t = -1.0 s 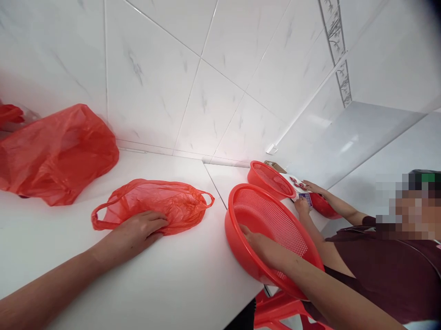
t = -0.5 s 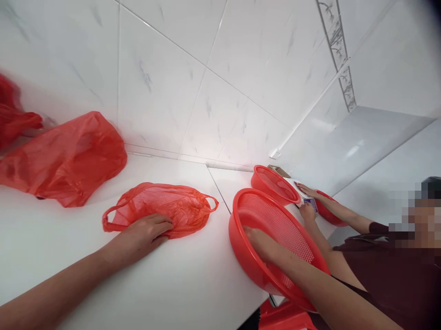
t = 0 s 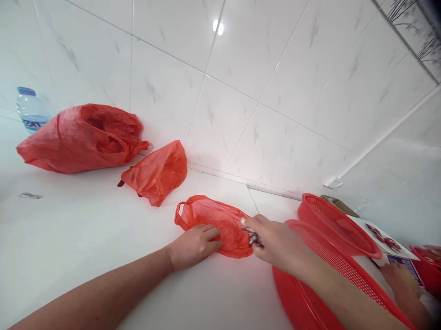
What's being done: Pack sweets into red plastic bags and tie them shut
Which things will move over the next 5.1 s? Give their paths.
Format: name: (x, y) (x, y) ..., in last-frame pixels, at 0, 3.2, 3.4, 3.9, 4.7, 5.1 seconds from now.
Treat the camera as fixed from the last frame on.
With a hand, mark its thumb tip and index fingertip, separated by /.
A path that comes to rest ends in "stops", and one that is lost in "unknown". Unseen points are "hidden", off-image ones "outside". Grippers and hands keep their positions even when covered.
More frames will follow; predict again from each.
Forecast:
handful of red and white wrapped sweets: (253, 237) (217, 224) (217, 224) (217, 224) (213, 226) (213, 223)
small red wrapped sweet: hidden hidden hidden (321, 234) (225, 225) (218, 226)
left hand: (215, 244)/(219, 247) (217, 249)/(219, 253) (217, 249)/(218, 253) (214, 251)/(214, 255) (210, 238)/(217, 230) (212, 228)/(216, 231)

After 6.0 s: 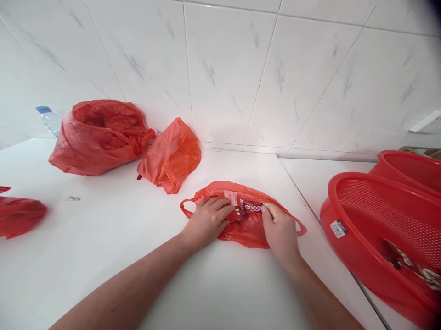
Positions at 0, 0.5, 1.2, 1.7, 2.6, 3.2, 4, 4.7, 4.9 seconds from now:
red plastic bag: (241, 214) (241, 214) (242, 214) (241, 212) (241, 215) (242, 216) (241, 219) (245, 220) (245, 222)
handful of red and white wrapped sweets: (243, 206) (244, 210) (242, 207) (240, 207) (240, 213) (239, 211) (247, 213) (248, 218) (248, 218)
left hand: (228, 219)/(237, 211) (222, 209)/(227, 209) (219, 203)/(219, 200) (220, 204)/(221, 202) (215, 204)/(221, 191) (216, 204)/(223, 192) (216, 206)/(224, 194) (215, 201)/(222, 190) (208, 199)/(200, 182)
right hand: (264, 208)/(260, 214) (266, 208)/(262, 212) (260, 212)/(261, 201) (240, 222)/(238, 212) (249, 215)/(244, 211) (241, 219)/(234, 206) (255, 209)/(253, 204) (265, 208)/(261, 205) (281, 211)/(287, 195)

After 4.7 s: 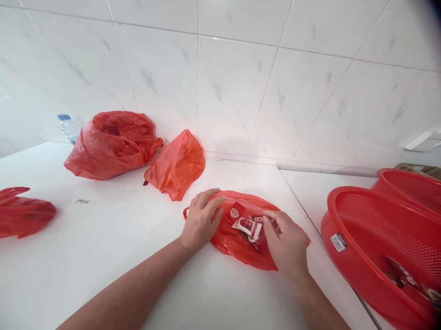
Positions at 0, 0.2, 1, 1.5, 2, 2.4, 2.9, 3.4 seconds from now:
red plastic bag: (247, 229) (247, 231) (264, 218) (271, 232) (296, 287) (295, 288) (279, 271) (270, 267)
handful of red and white wrapped sweets: (249, 226) (249, 226) (281, 225) hidden hidden hidden hidden hidden
left hand: (219, 209)/(225, 199) (211, 207)/(204, 190) (208, 154)/(200, 143) (208, 160)/(199, 148) (295, 230)/(301, 219) (299, 250)/(316, 234) (255, 219)/(259, 225) (260, 229)/(260, 233)
right hand: (266, 218)/(263, 215) (282, 221)/(287, 206) (329, 208)/(323, 220) (353, 208)/(346, 205) (337, 220)/(293, 204) (292, 220)/(278, 234) (309, 223)/(270, 225) (278, 226)/(266, 215)

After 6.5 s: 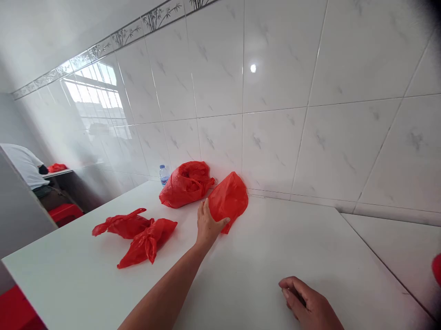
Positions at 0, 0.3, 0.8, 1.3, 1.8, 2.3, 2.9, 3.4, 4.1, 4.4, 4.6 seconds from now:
red plastic bag: (229, 199) (230, 203) (263, 221) (311, 272) (302, 273) (305, 271) (298, 252) (303, 257) (299, 252) (305, 260) (305, 260)
left hand: (226, 218)/(208, 199) (215, 218)/(206, 200) (233, 231)/(237, 220) (255, 246)/(260, 242) (255, 240)/(253, 230) (251, 254)/(254, 227) (253, 242)/(246, 226) (254, 252)/(256, 234) (243, 227)/(240, 234) (244, 228)/(236, 240) (246, 229)/(239, 239)
right hand: (284, 288)/(284, 297) (286, 289)/(284, 297) (290, 288)/(281, 282) (302, 279)/(302, 266) (322, 283)/(327, 280) (328, 286)/(322, 275) (337, 271)/(343, 252) (343, 268)/(353, 260) (376, 269)/(369, 275) unknown

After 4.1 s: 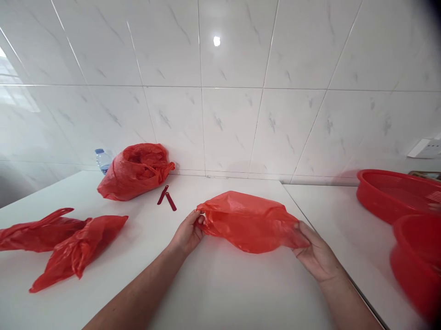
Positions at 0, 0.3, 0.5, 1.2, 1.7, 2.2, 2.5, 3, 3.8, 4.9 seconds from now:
red plastic bag: (249, 222) (253, 228) (254, 227) (250, 227) (253, 233) (254, 233) (258, 232) (258, 231) (261, 233) (251, 232)
left hand: (203, 210)/(200, 217) (204, 210)/(196, 223) (205, 211)/(198, 222) (202, 210)/(197, 222) (205, 211)/(200, 228) (209, 214)/(202, 229) (210, 214)/(203, 229) (209, 215)/(203, 230) (217, 224)/(220, 217) (219, 227)/(223, 213)

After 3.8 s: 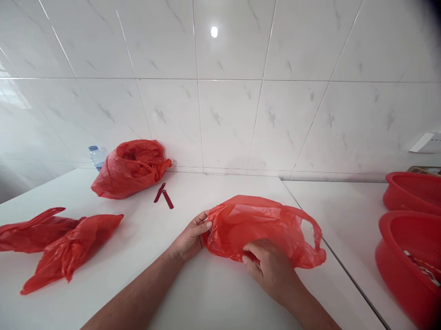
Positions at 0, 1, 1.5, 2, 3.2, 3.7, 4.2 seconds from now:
red plastic bag: (259, 231) (249, 230) (250, 230) (255, 231) (251, 224) (253, 225) (254, 226)
few red and white wrapped sweets: hidden outside (412, 262) (387, 247) (258, 225) stops
few red and white wrapped sweets: hidden hidden hidden hidden outside (438, 267) (427, 241)

